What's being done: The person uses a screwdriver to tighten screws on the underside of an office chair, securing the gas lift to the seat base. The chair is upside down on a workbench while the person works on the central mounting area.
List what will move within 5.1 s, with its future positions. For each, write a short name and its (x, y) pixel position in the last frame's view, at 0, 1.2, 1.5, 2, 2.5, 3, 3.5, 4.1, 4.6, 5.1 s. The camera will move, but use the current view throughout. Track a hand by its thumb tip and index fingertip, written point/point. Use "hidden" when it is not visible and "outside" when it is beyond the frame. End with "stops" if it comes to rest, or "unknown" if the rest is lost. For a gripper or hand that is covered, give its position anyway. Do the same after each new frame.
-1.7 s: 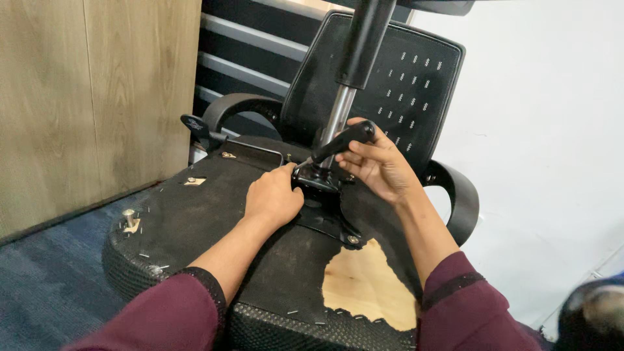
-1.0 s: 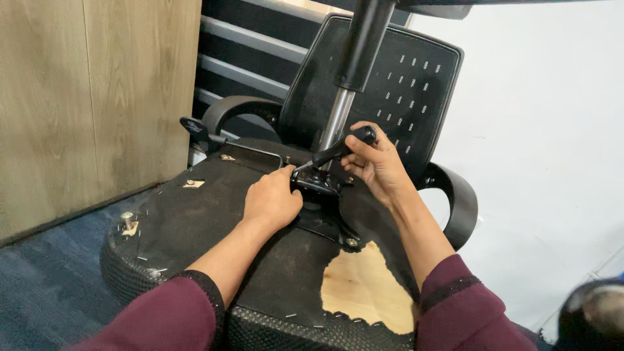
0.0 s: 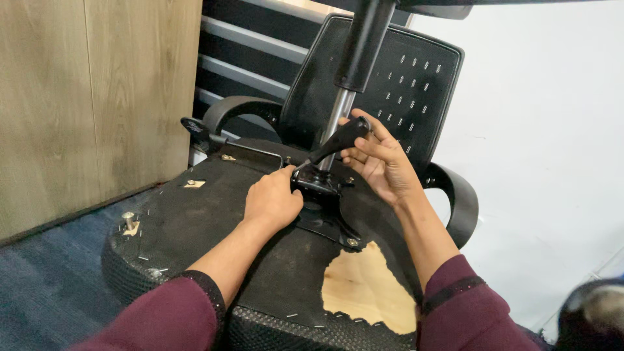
right hand: (361, 143)/(355, 112) (354, 135)/(348, 109) (349, 130)/(357, 128) (340, 132)/(362, 125) (343, 136)/(345, 122) (355, 134)/(346, 119) (346, 125)/(357, 118) (333, 141)/(338, 126) (337, 131)/(338, 124) (338, 130)/(347, 119)

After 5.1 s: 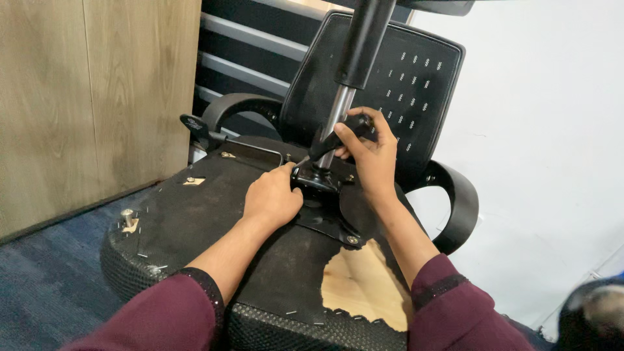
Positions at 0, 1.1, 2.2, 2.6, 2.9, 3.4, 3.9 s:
black-handled screwdriver: (331, 140) (332, 134) (331, 143) (333, 146) (331, 154) stops
right hand: (338, 128)/(348, 117) (349, 127)/(362, 102) (344, 140)/(360, 113) (344, 150)/(364, 109) (335, 144)/(356, 131) (342, 142)/(360, 118) (343, 159)/(352, 120)

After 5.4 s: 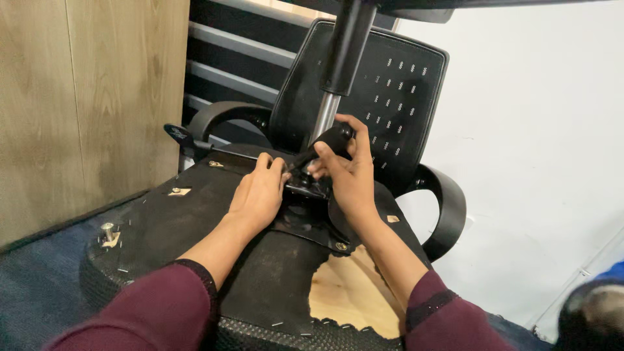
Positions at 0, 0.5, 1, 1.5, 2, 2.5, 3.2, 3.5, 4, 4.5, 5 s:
left hand: (286, 175)/(279, 171) (286, 174)/(282, 170) (290, 177)/(280, 176) (299, 184)/(284, 169) (304, 190)/(282, 169) (307, 193)/(283, 171) (315, 199)/(283, 162) (319, 182)/(286, 162) (318, 193)/(279, 179) stops
right hand: (320, 146)/(338, 117) (329, 152)/(341, 116) (335, 151)/(344, 119) (330, 157)/(336, 124) (327, 157)/(343, 121) (331, 154)/(344, 120) (332, 141)/(342, 128) (333, 134)/(343, 123) (331, 147)/(343, 107) (332, 149)/(347, 109) (333, 148)/(344, 116)

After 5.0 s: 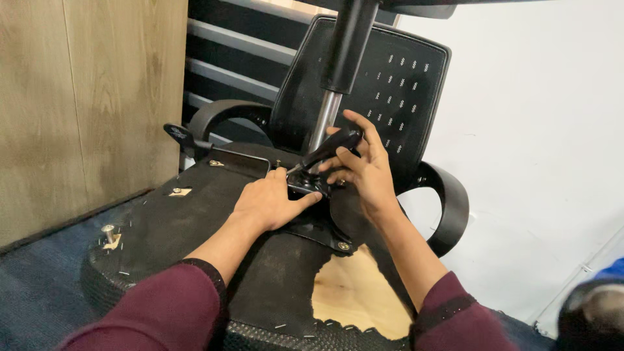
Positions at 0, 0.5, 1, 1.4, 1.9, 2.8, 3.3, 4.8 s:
right hand: (335, 148)/(347, 116) (340, 152)/(346, 120) (342, 147)/(350, 118) (334, 147)/(344, 128) (330, 150)/(336, 127) (333, 146)/(337, 116) (335, 145)/(335, 123) (329, 149)/(330, 133)

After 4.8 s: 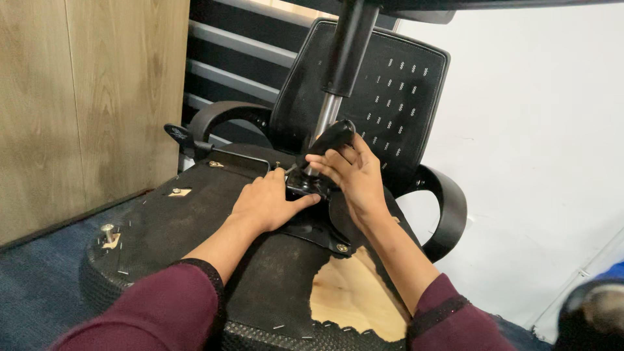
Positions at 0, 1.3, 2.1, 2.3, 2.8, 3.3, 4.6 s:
black-handled screwdriver: (324, 144) (324, 153) (321, 146) (322, 147) (322, 146) (325, 159) (321, 157)
right hand: (330, 150)/(331, 135) (318, 154)/(322, 137) (326, 158)/(325, 132) (320, 154)/(321, 140) (331, 153)/(326, 128) (314, 159)/(324, 149) (329, 168)/(333, 138)

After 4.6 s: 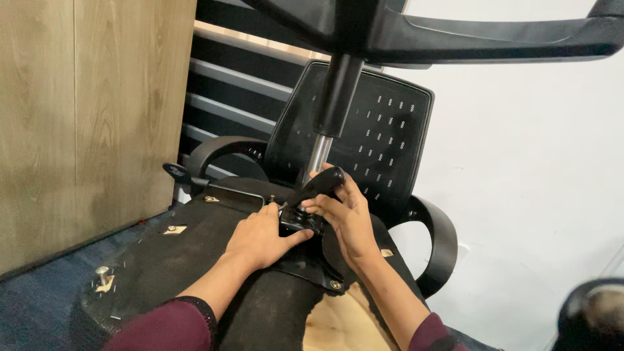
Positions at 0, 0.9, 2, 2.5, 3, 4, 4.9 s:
left hand: (310, 234)/(274, 215) (312, 235)/(273, 210) (311, 235)/(274, 215) (311, 236)/(273, 215) (311, 232)/(275, 213) (310, 231)/(271, 204) (311, 230)/(269, 199)
right hand: (320, 199)/(324, 169) (309, 195)/(317, 184) (313, 193)/(320, 178) (308, 192)/(318, 188) (314, 184)/(317, 179) (319, 187)/(319, 180) (317, 183)/(317, 172)

